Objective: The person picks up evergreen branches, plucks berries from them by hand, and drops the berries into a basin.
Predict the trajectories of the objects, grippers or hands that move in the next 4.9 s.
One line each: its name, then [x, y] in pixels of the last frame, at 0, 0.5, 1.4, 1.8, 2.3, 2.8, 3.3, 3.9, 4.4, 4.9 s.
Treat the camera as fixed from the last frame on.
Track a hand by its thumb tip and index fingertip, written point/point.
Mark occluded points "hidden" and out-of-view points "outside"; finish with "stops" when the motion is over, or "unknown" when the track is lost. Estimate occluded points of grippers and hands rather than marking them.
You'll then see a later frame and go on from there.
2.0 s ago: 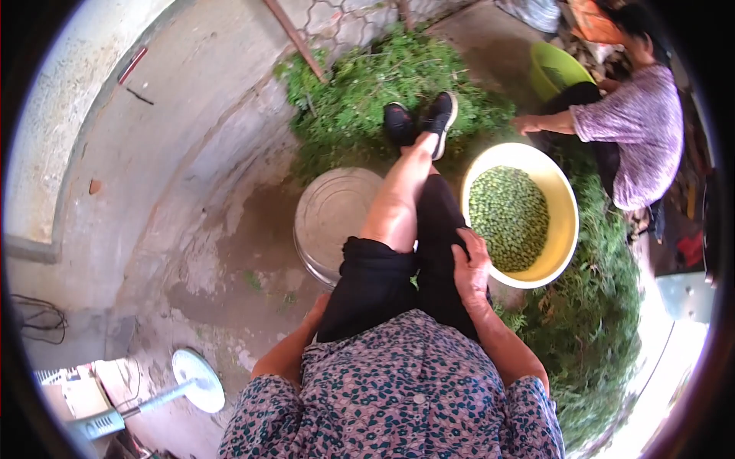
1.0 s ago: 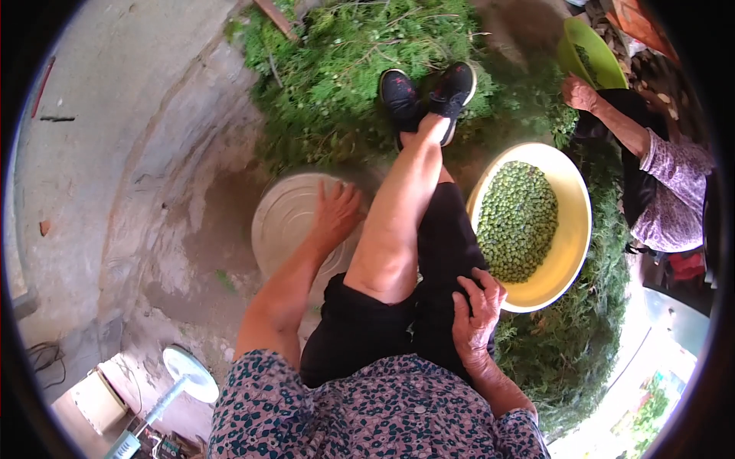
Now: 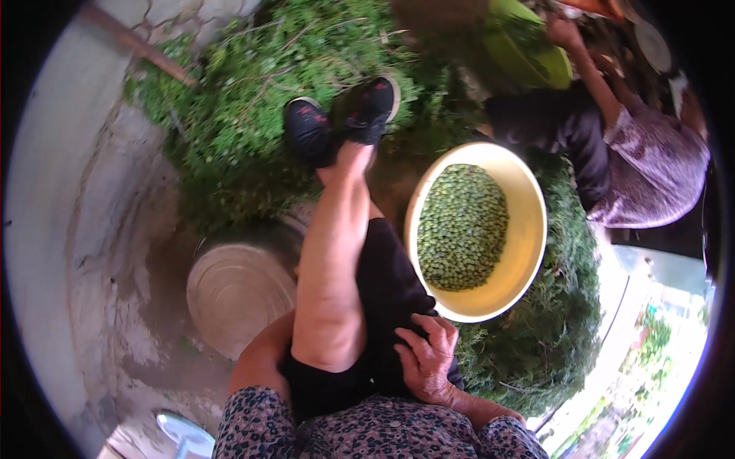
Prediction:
stainless steel basin: [245, 293] [236, 280] [286, 236] [313, 280] outside [208, 388] [156, 391] [182, 395] [158, 399] [126, 385]
left hand: [353, 250]/[352, 232] [363, 254]/[361, 235] [384, 239]/[383, 218] [392, 211]/[398, 189] [401, 263]/[403, 223] [269, 356]/[264, 347] [154, 379]/[125, 369] [192, 427]/[184, 424] [138, 413]/[128, 405] [152, 371]/[138, 357]
right hand: [403, 347]/[402, 332] [399, 349]/[399, 333] [396, 351]/[398, 333] [398, 348]/[400, 331] [399, 340]/[402, 327] [395, 339]/[397, 326] [409, 326]/[409, 314] [410, 318]/[408, 308] stops

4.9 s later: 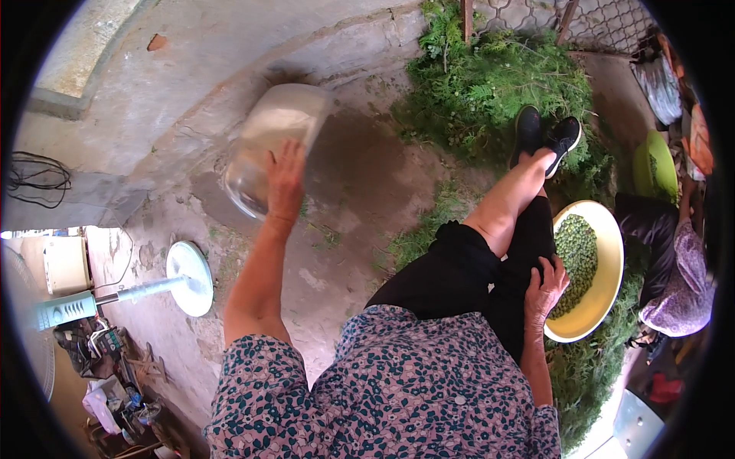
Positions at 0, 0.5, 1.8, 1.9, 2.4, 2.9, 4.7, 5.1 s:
stainless steel basin: [276, 147] [332, 183] stops
evergreen branch: hidden hidden hidden hidden hidden hidden [542, 239] [526, 246]
left hand: [294, 169]/[302, 146] [382, 235]/[395, 219] [465, 144]/[454, 147] [466, 151]/[456, 157] [468, 163]/[460, 167] [516, 95]/[519, 72] [506, 285]/[511, 255] [539, 239]/[542, 237]
right hand: [537, 273]/[542, 260] [538, 276]/[544, 263] [533, 275]/[541, 262] [534, 276]/[542, 264] [535, 277]/[543, 267] [532, 280]/[538, 270] [541, 256]/[541, 233] [534, 281]/[526, 260]

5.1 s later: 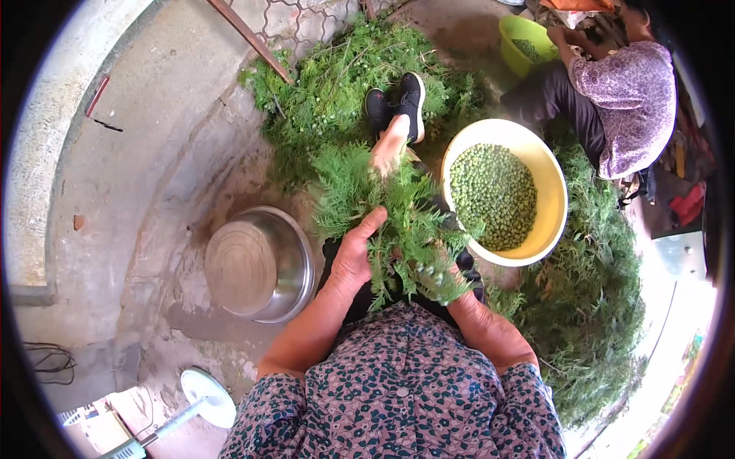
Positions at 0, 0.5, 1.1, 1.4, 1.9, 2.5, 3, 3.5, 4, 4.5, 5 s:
evergreen branch: [388, 218] [370, 224] [384, 246] [382, 247] [380, 246] [377, 243] [379, 245] [377, 253] [377, 254] [381, 256] [383, 237]
left hand: [379, 207]/[398, 201] [365, 208]/[374, 215] [392, 227]/[384, 209] [389, 229]/[381, 213] [376, 231]/[364, 220] [378, 230]/[366, 214] [387, 238]/[375, 216] [371, 245]/[374, 237] [365, 240]/[377, 243] [368, 240]/[379, 249] [374, 225]/[375, 230]
right hand: [429, 239]/[407, 227] [462, 235]/[460, 223] [404, 224]/[409, 208] [409, 225]/[414, 210] [437, 211]/[437, 201] [438, 209]/[429, 210] [406, 232]/[403, 225] [423, 222]/[418, 216] [415, 229]/[412, 220] [405, 239]/[407, 235] [473, 201]/[472, 203]

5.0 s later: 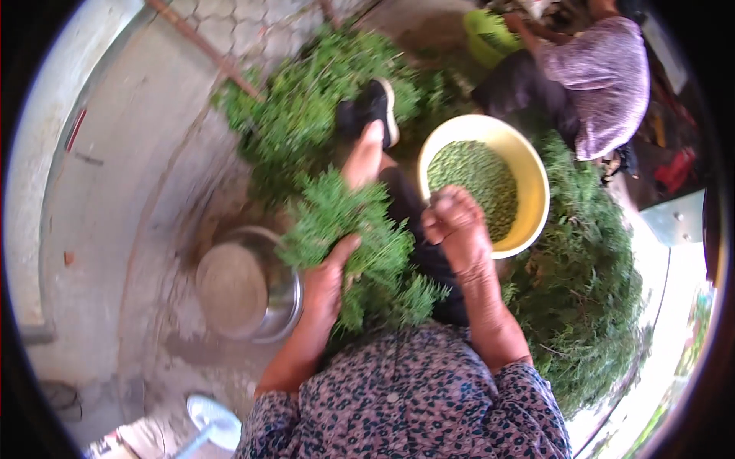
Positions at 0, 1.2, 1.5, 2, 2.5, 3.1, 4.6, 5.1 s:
evergreen branch: [356, 250] [351, 259] [362, 265] [375, 269] [374, 272] [360, 259] [350, 267] [354, 270]
handful of green berries: hidden hidden hidden hidden hidden hidden [407, 236] [390, 237]
left hand: [346, 240]/[348, 245] [359, 252]/[360, 242] [352, 252]/[365, 249] [364, 252]/[377, 253] [374, 255]/[374, 244] [351, 252]/[355, 240] [313, 246]/[336, 241] [334, 241]/[343, 248]
right hand: [437, 202]/[437, 204] [402, 223]/[396, 223] [401, 229]/[403, 226] [396, 238]/[389, 220] [396, 249]/[394, 223] [416, 211]/[413, 208] [409, 211]/[404, 215] [370, 243]/[372, 227]

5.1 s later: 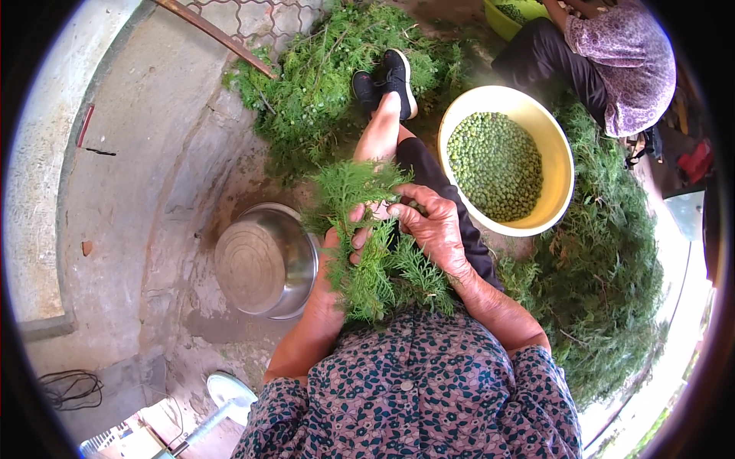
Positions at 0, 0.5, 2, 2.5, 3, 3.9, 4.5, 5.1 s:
evergreen branch: [373, 241] [371, 241] [401, 229] [391, 234] [391, 234] [404, 227] [395, 236] [391, 211]
handful of green berries: [413, 207] [425, 203] [478, 173] [434, 190] [422, 192] hidden hidden hidden
left hand: [352, 209]/[362, 217] [347, 208]/[364, 208] [398, 265]/[422, 229] [427, 211]/[421, 195] [413, 196]/[415, 199] [400, 243]/[397, 202] [381, 248]/[391, 226] [377, 233]/[384, 214]
right hand: [391, 212]/[394, 195] [429, 183]/[424, 182] [490, 162]/[479, 158] [442, 180]/[431, 175] [434, 178]/[425, 175] [542, 179]/[539, 175] [464, 194]/[455, 189] [428, 205]/[429, 195]

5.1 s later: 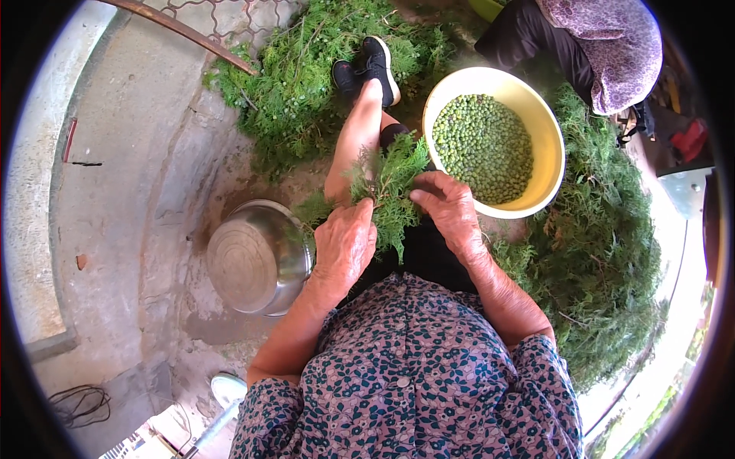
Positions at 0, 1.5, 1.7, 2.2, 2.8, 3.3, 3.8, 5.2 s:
evergreen branch: [377, 201] [374, 208] [382, 210] [379, 210] [380, 205] [370, 180] [371, 187] [381, 199]
left hand: [363, 223]/[369, 204] [371, 229]/[364, 217] [380, 233]/[375, 219] [375, 225]/[372, 225] [375, 224]/[370, 198] [380, 200]/[365, 165] [374, 200]/[361, 167] [382, 218]/[376, 198]
right hand: [414, 192]/[415, 182] [402, 209]/[401, 188] [408, 194]/[412, 182] [452, 165]/[456, 155] [438, 178]/[429, 147] [412, 198]/[402, 159] [414, 197]/[402, 168] [404, 209]/[401, 191]

